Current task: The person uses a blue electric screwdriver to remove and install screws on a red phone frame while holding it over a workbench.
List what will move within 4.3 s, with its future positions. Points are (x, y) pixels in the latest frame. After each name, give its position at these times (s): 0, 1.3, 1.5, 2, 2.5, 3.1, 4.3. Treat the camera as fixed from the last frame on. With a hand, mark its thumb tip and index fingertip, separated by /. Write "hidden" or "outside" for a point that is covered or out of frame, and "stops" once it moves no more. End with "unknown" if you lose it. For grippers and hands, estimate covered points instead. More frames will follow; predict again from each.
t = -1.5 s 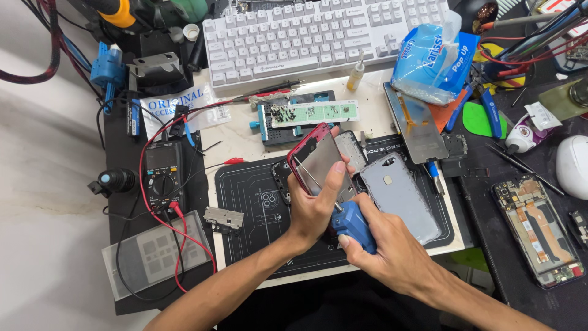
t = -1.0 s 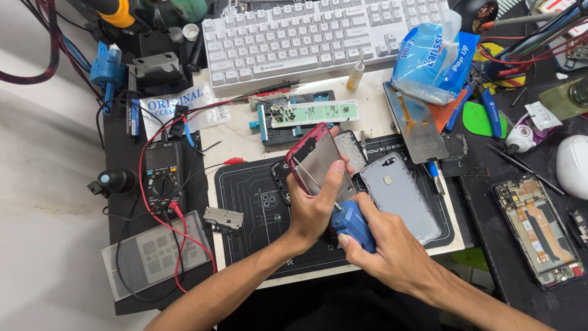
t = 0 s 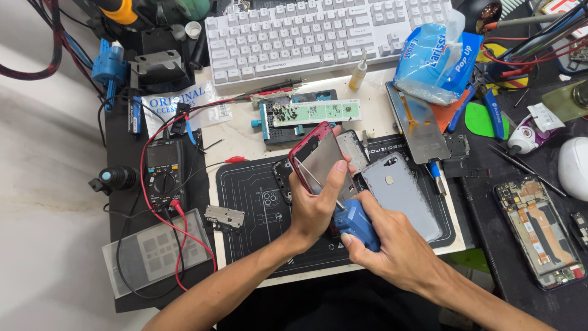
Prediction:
red phone frame: (322, 168) (332, 173) (324, 175) (325, 175) (325, 175) (327, 176) (399, 193)
blue electric screwdriver: (356, 224) (360, 222) (369, 213) (359, 217) (357, 219) (362, 214) (484, 208)
left hand: (343, 166)/(337, 133) (355, 171)/(352, 140) (343, 164)/(341, 134) (340, 163)/(342, 135) (344, 164)/(345, 136) (346, 166)/(347, 138) (334, 149)/(390, 180)
right hand: (347, 240)/(349, 212) (347, 242)/(361, 211) (357, 231)/(364, 200) (346, 229)/(355, 204) (347, 234)/(352, 205) (350, 231)/(359, 197) (479, 199)/(440, 177)

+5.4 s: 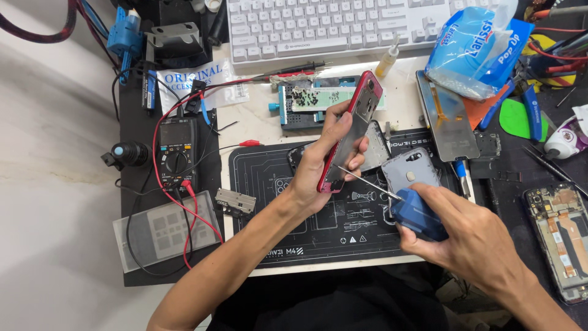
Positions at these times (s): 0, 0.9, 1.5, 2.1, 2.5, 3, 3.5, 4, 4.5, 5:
red phone frame: (351, 131) (335, 126) (301, 123) (288, 127) (290, 127) (291, 132) (337, 136) (401, 169) (443, 176) (461, 183)
blue electric screwdriver: (418, 215) (407, 218) (386, 232) (374, 236) (373, 233) (375, 230) (407, 219) (431, 207) (478, 212) (503, 216)
left hand: (344, 118)/(360, 106) (332, 116)/(338, 97) (280, 119)/(295, 99) (262, 131)/(300, 115) (264, 130)/(303, 115) (268, 138)/(304, 119) (305, 119)/(359, 115) (380, 154)/(392, 127) (372, 174)/(370, 168) (388, 205)/(381, 201)
right hand: (398, 232)/(414, 186) (389, 232)/(402, 186) (368, 251)/(377, 209) (356, 254)/(363, 215) (351, 250)/(363, 210) (353, 248)/(365, 206) (400, 222)/(384, 185) (426, 191)/(395, 173) (449, 221)/(436, 195) (489, 240)/(474, 193)

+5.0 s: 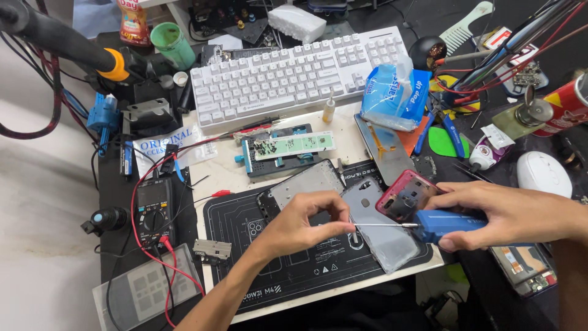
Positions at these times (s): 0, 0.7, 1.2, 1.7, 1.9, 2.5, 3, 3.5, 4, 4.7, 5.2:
red phone frame: (412, 202) (417, 209) (415, 203) (408, 198) (408, 200) (427, 205) (534, 167) (509, 164) (519, 152) (354, 207) (292, 176)
blue electric screwdriver: (450, 226) (457, 237) (455, 232) (446, 227) (448, 229) (472, 240) (582, 216) (554, 212) (551, 198) (396, 225) (374, 222)
left hand: (351, 231)/(345, 228) (352, 249)/(349, 243) (350, 243)/(347, 237) (352, 239)/(340, 219) (348, 234)/(344, 225) (347, 243)/(349, 239) (362, 226)/(357, 222) (415, 211)/(430, 207) (343, 84)/(342, 117) (317, 170)/(350, 190) (263, 147)/(313, 160)
right hand: (442, 249)/(426, 210) (454, 257)/(434, 228) (461, 253)/(442, 226) (438, 247)/(427, 222) (440, 250)/(426, 228) (478, 268)/(450, 233) (579, 238)/(541, 203) (534, 238)/(514, 198) (549, 226)/(522, 187) (404, 187)/(362, 212) (363, 233)/(362, 210)

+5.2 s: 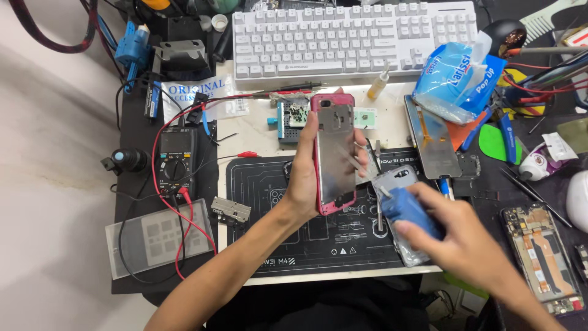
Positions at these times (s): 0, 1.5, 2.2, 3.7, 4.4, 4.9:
red phone frame: (334, 153) (301, 145) (302, 147) (312, 147) stops
blue electric screwdriver: (410, 216) (384, 226) (382, 234) (377, 242) stops
left hand: (310, 116)/(359, 139) (277, 119)/(301, 94) (278, 123)/(305, 102) (277, 107)/(321, 91) (278, 106)/(324, 92) (279, 106)/(326, 94)
right hand: (397, 225)/(397, 202) (362, 241)/(377, 209) (363, 251)/(373, 213) (365, 263)/(370, 221) stops

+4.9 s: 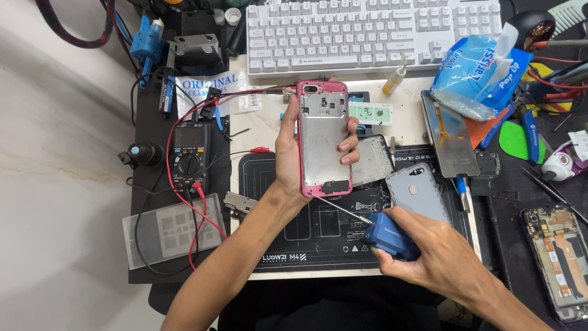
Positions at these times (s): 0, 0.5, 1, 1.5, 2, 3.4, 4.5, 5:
red phone frame: (324, 138) (326, 139) (324, 140) (326, 140) (329, 142) (330, 142) (392, 247) (364, 195)
blue electric screwdriver: (392, 236) (391, 240) (392, 241) (391, 241) (392, 240) (460, 222) (474, 236) (438, 212)
left hand: (291, 96)/(340, 83) (290, 95)/(346, 99) (288, 95)/(345, 101) (292, 98)/(346, 99) (297, 99)/(353, 114) (290, 95)/(361, 115) (416, 214)/(431, 221) (394, 183)/(379, 131)
right hand: (374, 256)/(384, 212) (377, 260)/(381, 216) (375, 261)/(381, 221) (377, 261)/(382, 217) (375, 262)/(382, 222) (440, 245)/(438, 210) (478, 257)/(454, 203) (424, 224)/(430, 198)

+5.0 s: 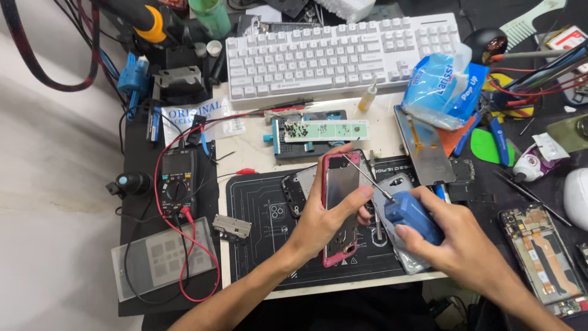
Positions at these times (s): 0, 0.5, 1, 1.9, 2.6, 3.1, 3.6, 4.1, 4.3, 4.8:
red phone frame: (341, 208) (338, 206) (338, 204) (329, 195) (329, 197) (325, 197) (325, 198) (322, 195) (322, 195) (318, 190)
blue electric screwdriver: (413, 219) (404, 222) (402, 227) (402, 232) (400, 229) (396, 236) (395, 238) (390, 245) (388, 243) (382, 250)
left hand: (367, 194)/(350, 146) (364, 187)/(354, 149) (364, 188)/(351, 148) (361, 185)/(332, 141) (361, 184)/(335, 142) (356, 182)/(331, 141) (354, 181)/(330, 141) (347, 179)/(324, 141) (348, 177)/(322, 138) (342, 176)/(310, 139)
right hand: (401, 232)/(405, 206) (384, 236)/(395, 202) (381, 243)/(393, 201) (379, 248)/(394, 204) (378, 248)/(393, 206) (375, 253)/(389, 211) (375, 256)/(389, 216) (371, 264)/(385, 230) (369, 261)/(380, 228) (367, 267)/(377, 240)

